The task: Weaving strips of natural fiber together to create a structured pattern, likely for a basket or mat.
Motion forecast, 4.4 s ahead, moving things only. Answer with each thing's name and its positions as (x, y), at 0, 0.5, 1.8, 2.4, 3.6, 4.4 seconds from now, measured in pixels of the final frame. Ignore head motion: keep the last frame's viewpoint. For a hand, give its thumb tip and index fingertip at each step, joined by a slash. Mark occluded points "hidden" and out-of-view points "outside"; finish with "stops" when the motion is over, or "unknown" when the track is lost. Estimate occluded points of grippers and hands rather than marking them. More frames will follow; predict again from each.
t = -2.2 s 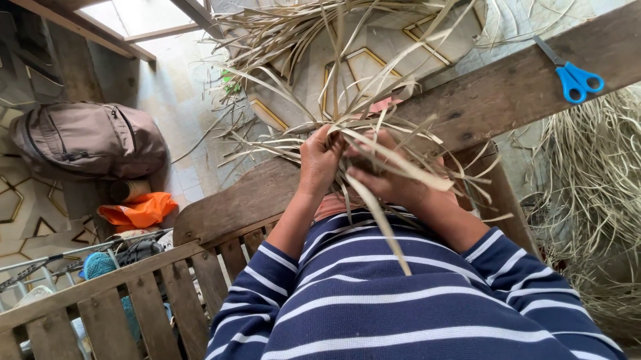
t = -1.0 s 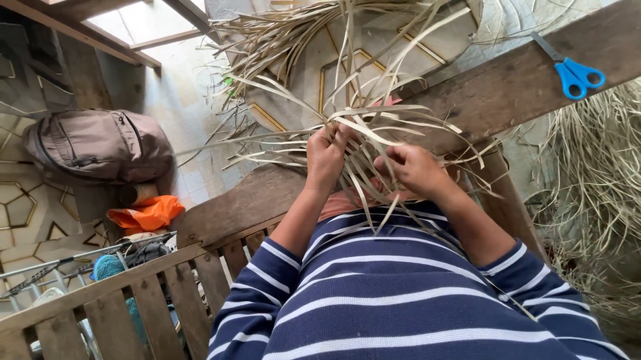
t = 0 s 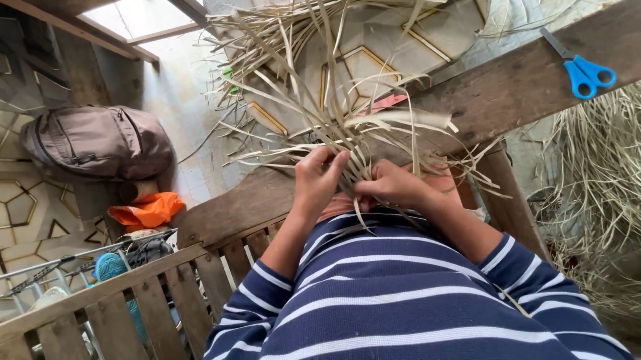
partly woven fiber basket with loose strips: (351, 168) (359, 165) (343, 144) (345, 150) (336, 153) (335, 157)
left hand: (351, 155)/(342, 157) (373, 149)/(367, 148) (350, 140)/(329, 105) (339, 149)/(344, 138) (326, 151)/(327, 151) (330, 148)/(333, 147)
right hand: (347, 192)/(354, 205) (359, 186)/(378, 189) (351, 138)/(356, 134) (345, 142)/(347, 143) (343, 153)/(338, 150) (340, 154)/(336, 148)

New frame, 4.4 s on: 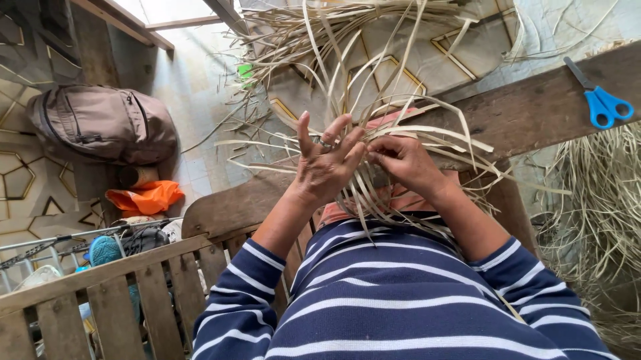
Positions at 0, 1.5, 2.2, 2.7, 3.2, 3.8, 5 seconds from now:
partly woven fiber basket with loose strips: (363, 158) (351, 169) (389, 164) (386, 164) (380, 166) (384, 164) (382, 176)
left hand: (360, 148)/(364, 147) (348, 179)/(343, 182) (384, 164)/(382, 163) (376, 170)/(373, 167) (372, 175)/(372, 170) (375, 176)/(373, 170) (383, 174)/(375, 170)
right hand: (367, 156)/(363, 150) (368, 166)/(364, 161) (407, 157)/(399, 162) (399, 162)/(390, 164) (396, 164)/(389, 163) (405, 159)/(401, 152) (387, 163)/(386, 162)

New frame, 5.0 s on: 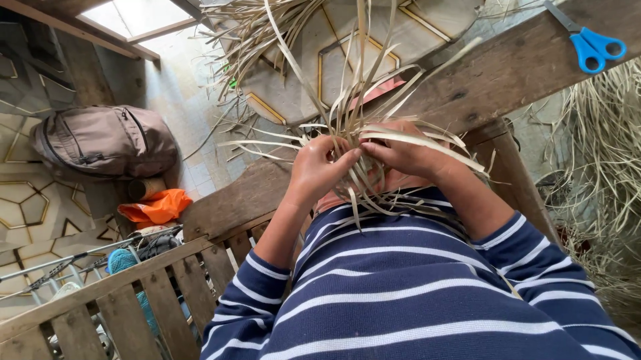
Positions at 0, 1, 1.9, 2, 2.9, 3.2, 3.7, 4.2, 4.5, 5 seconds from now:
partly woven fiber basket with loose strips: (359, 158) (372, 154) (373, 151) (373, 151) (368, 154) (371, 155) (369, 151) (365, 158) (359, 159) (355, 159)
left hand: (357, 156)/(351, 154) (370, 142)/(373, 136) (373, 141)/(369, 138) (370, 144)/(368, 141) (369, 151)/(371, 142) (371, 150)/(371, 143) (362, 147)/(364, 147) (360, 158)/(360, 157) (358, 160)/(355, 157) (357, 163)/(354, 162)
right hand: (362, 144)/(362, 144) (379, 156)/(378, 162) (375, 130)/(380, 114) (369, 134)/(367, 124) (371, 162)/(376, 160) (373, 162)/(372, 157) (380, 144)/(381, 143) (375, 144)/(379, 132) (368, 150)/(363, 144) (348, 148)/(351, 141)

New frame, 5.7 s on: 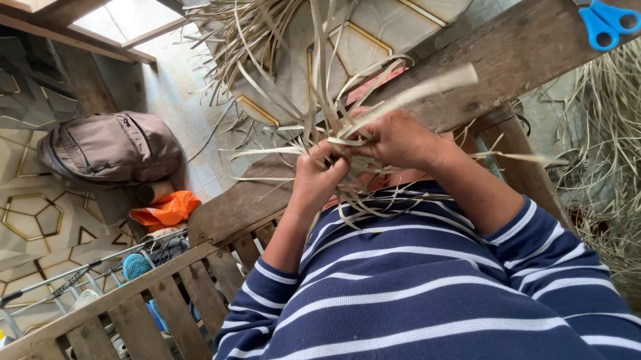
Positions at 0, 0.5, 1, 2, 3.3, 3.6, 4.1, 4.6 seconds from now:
left hand: (351, 159)/(353, 158) (365, 160)/(364, 161) (369, 157)/(367, 162) (369, 160)/(364, 163) (365, 160)/(362, 165) (366, 162)/(362, 166) (364, 163)/(363, 165) (357, 155)/(354, 147)
right hand: (341, 155)/(353, 145) (350, 140)/(349, 132) (365, 152)/(366, 146) (373, 169)/(381, 164) (367, 149)/(370, 152) (357, 132)/(368, 140) (372, 141)/(381, 130) (377, 167)/(383, 160)

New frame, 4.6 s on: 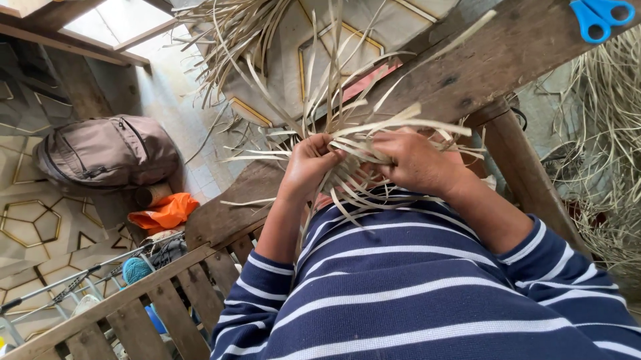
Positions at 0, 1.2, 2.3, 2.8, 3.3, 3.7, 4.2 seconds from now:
partly woven fiber basket with loose strips: (351, 162) (338, 159) (333, 162) (335, 158) (355, 134) (360, 135) (373, 137)
left hand: (349, 155)/(346, 147) (339, 150)/(335, 149) (342, 167)/(330, 173) (339, 157)/(327, 165) (353, 121)/(347, 130) (365, 103)/(359, 118) (374, 99)/(368, 89)
right hand: (369, 166)/(374, 160) (350, 154)/(356, 144) (334, 111)/(339, 126) (321, 115)/(332, 121) (568, 240)/(572, 226) (367, 135)/(382, 106) (371, 146)/(387, 151)

